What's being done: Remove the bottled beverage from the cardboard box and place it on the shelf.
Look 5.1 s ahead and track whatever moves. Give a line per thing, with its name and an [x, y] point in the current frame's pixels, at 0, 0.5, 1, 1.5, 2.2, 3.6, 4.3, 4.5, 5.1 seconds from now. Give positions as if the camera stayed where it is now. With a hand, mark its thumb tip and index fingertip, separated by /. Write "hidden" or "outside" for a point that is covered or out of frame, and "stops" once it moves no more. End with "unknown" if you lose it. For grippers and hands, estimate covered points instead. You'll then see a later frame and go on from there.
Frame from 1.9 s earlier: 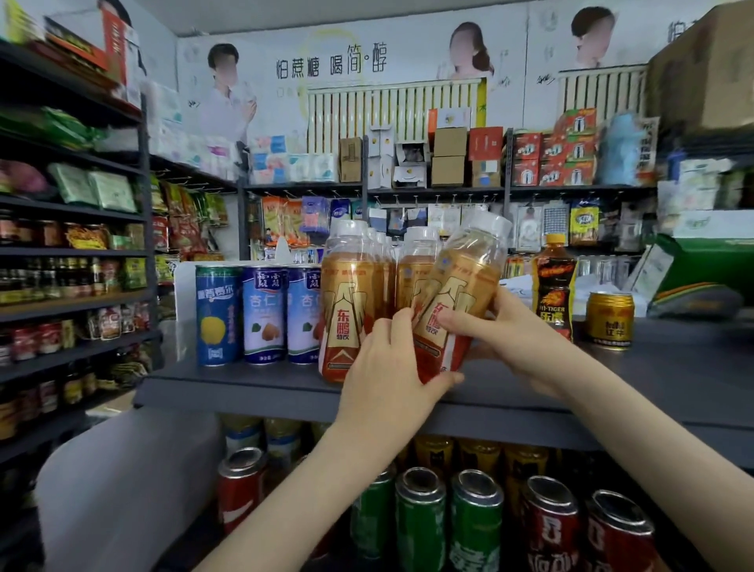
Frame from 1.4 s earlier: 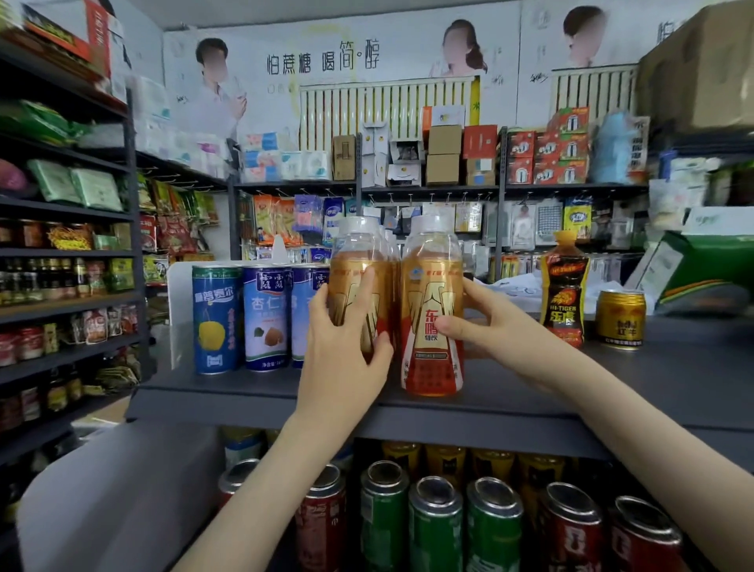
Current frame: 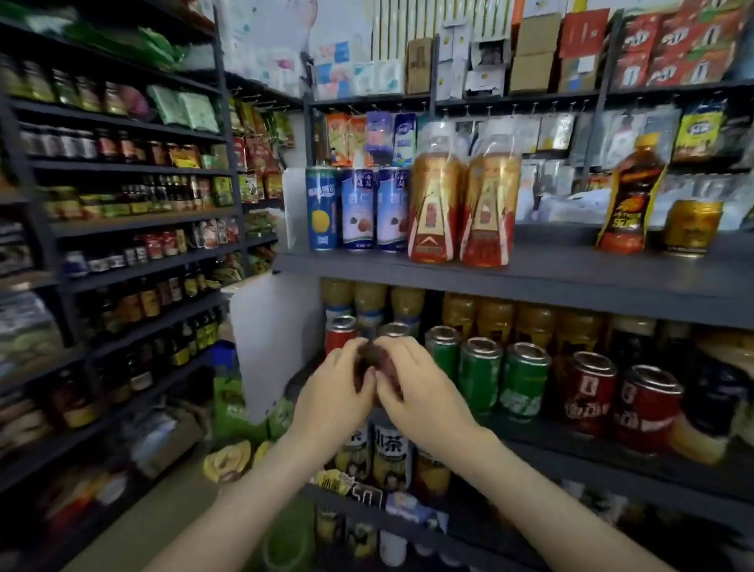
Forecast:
gold and red drink bottle: hidden hidden outside outside outside [162, 463] [420, 356] [604, 307] [749, 186]
gold and red drink bottle: hidden hidden outside outside outside [88, 487] [349, 342] [484, 301] [611, 175]
left hand: [372, 363]/[370, 332] [103, 537]/[105, 518] outside outside outside [91, 506]/[139, 477] [356, 347]/[352, 313] [535, 346]/[472, 270] [633, 187]/[578, 176]
right hand: [375, 370]/[370, 338] [138, 510]/[140, 485] outside outside outside [131, 518]/[199, 426] [396, 389]/[477, 304] [536, 348]/[653, 254] [672, 223]/[656, 192]

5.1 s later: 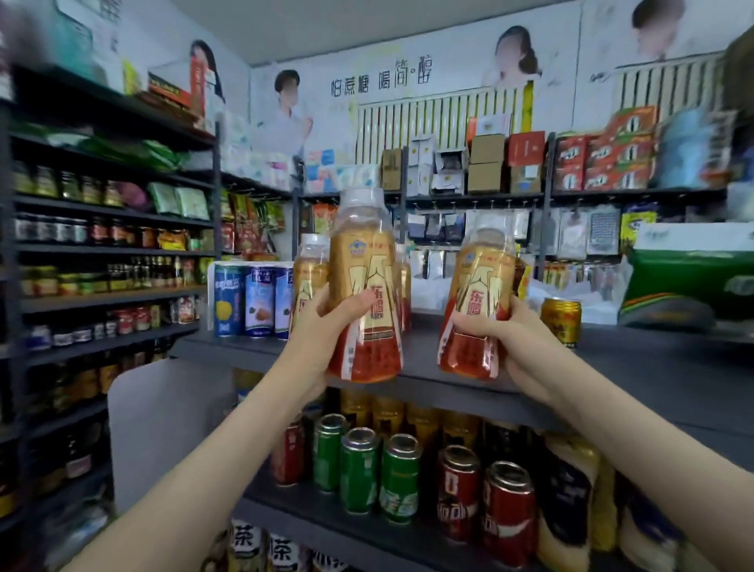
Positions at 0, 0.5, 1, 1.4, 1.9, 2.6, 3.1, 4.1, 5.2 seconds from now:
gold and red drink bottle: [478, 300] [422, 293] [409, 289] [411, 289] [380, 288] hidden hidden hidden hidden
gold and red drink bottle: [364, 289] [316, 270] [297, 261] [295, 261] [331, 261] [408, 286] [413, 291] [409, 291] [363, 309]
left hand: [384, 298]/[371, 285] [318, 278]/[326, 272] [312, 269]/[317, 266] [296, 267]/[317, 266] [346, 275]/[351, 263] [369, 294]/[367, 248] [374, 310]/[373, 263] [375, 308]/[374, 265] [279, 516]/[283, 458]
right hand: [451, 325]/[464, 295] [409, 322]/[443, 280] [409, 317]/[420, 255] [415, 315]/[423, 255] [397, 243]/[413, 231] [408, 304]/[416, 284] [414, 311]/[417, 289] [414, 321]/[422, 260] [274, 474]/[270, 438]

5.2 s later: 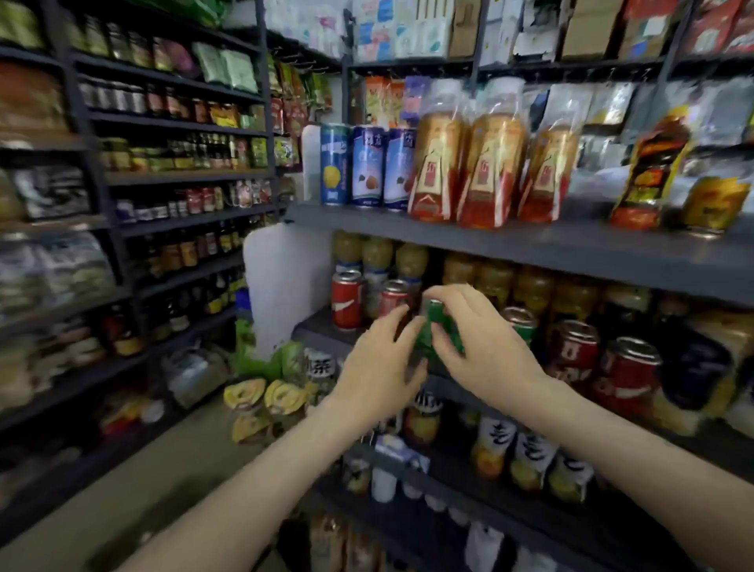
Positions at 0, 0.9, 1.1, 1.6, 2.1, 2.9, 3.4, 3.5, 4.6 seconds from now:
gold and red drink bottle: hidden [181, 551] [181, 551] [181, 551] [176, 553] [141, 496] [101, 415] [96, 412] [331, 409]
gold and red drink bottle: hidden hidden outside outside outside [92, 528] [71, 422] [70, 416] [292, 369]
left hand: [421, 364]/[418, 319] [43, 550]/[51, 516] [59, 551]/[64, 525] [107, 571]/[112, 551] outside [94, 534]/[96, 532] [41, 445]/[83, 427] [38, 435]/[82, 414] [266, 401]/[309, 363]
right hand: [433, 327]/[425, 296] [146, 509]/[149, 480] [165, 524]/[166, 497] [182, 541]/[178, 520] outside/[175, 554] [139, 495]/[161, 480] [94, 415]/[133, 403] [80, 416]/[132, 401] [303, 420]/[361, 366]

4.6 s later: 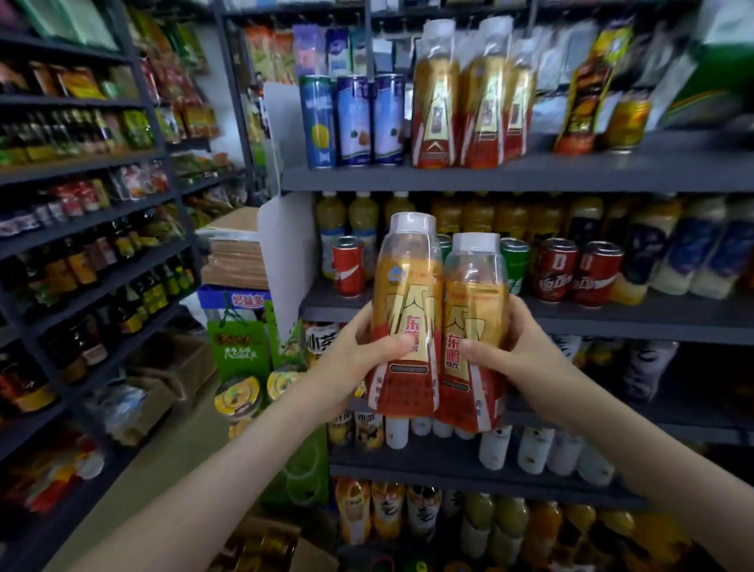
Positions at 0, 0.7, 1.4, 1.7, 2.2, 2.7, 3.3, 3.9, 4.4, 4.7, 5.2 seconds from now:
gold and red drink bottle: [472, 334] [706, 99] [548, 99] [537, 100] [524, 101] [532, 100] [558, 58] [558, 58] hidden hidden hidden
gold and red drink bottle: [406, 316] [553, 136] [520, 85] [508, 77] [483, 81] [499, 93] [581, 92] [562, 97] [549, 97] [552, 92] [553, 88]
left hand: [416, 344]/[413, 309] [574, 161]/[544, 135] [537, 106]/[509, 86] [509, 99]/[504, 75] [491, 99]/[475, 78] [499, 114]/[494, 87] [581, 105]/[579, 78] [509, 126]/[495, 72] [507, 132]/[491, 72] [501, 137]/[490, 81] [488, 161]/[472, 116]
right hand: [460, 349]/[467, 297] [684, 111]/[697, 72] [542, 110]/[542, 85] [523, 122]/[548, 67] [519, 121]/[518, 102] [524, 120]/[524, 108] [584, 109]/[566, 89] [556, 118]/[553, 96] [539, 128]/[543, 88] [534, 127]/[568, 48] [533, 143]/[554, 68]

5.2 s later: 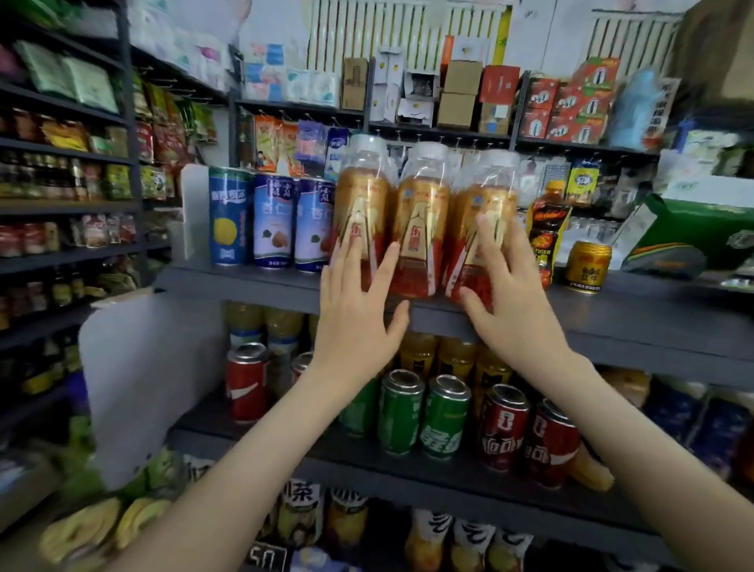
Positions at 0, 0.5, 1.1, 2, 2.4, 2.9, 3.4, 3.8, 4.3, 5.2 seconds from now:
left hand: [404, 299]/[390, 242] outside outside outside outside outside outside outside outside outside
right hand: [460, 285]/[481, 208] outside outside outside outside outside outside outside outside outside

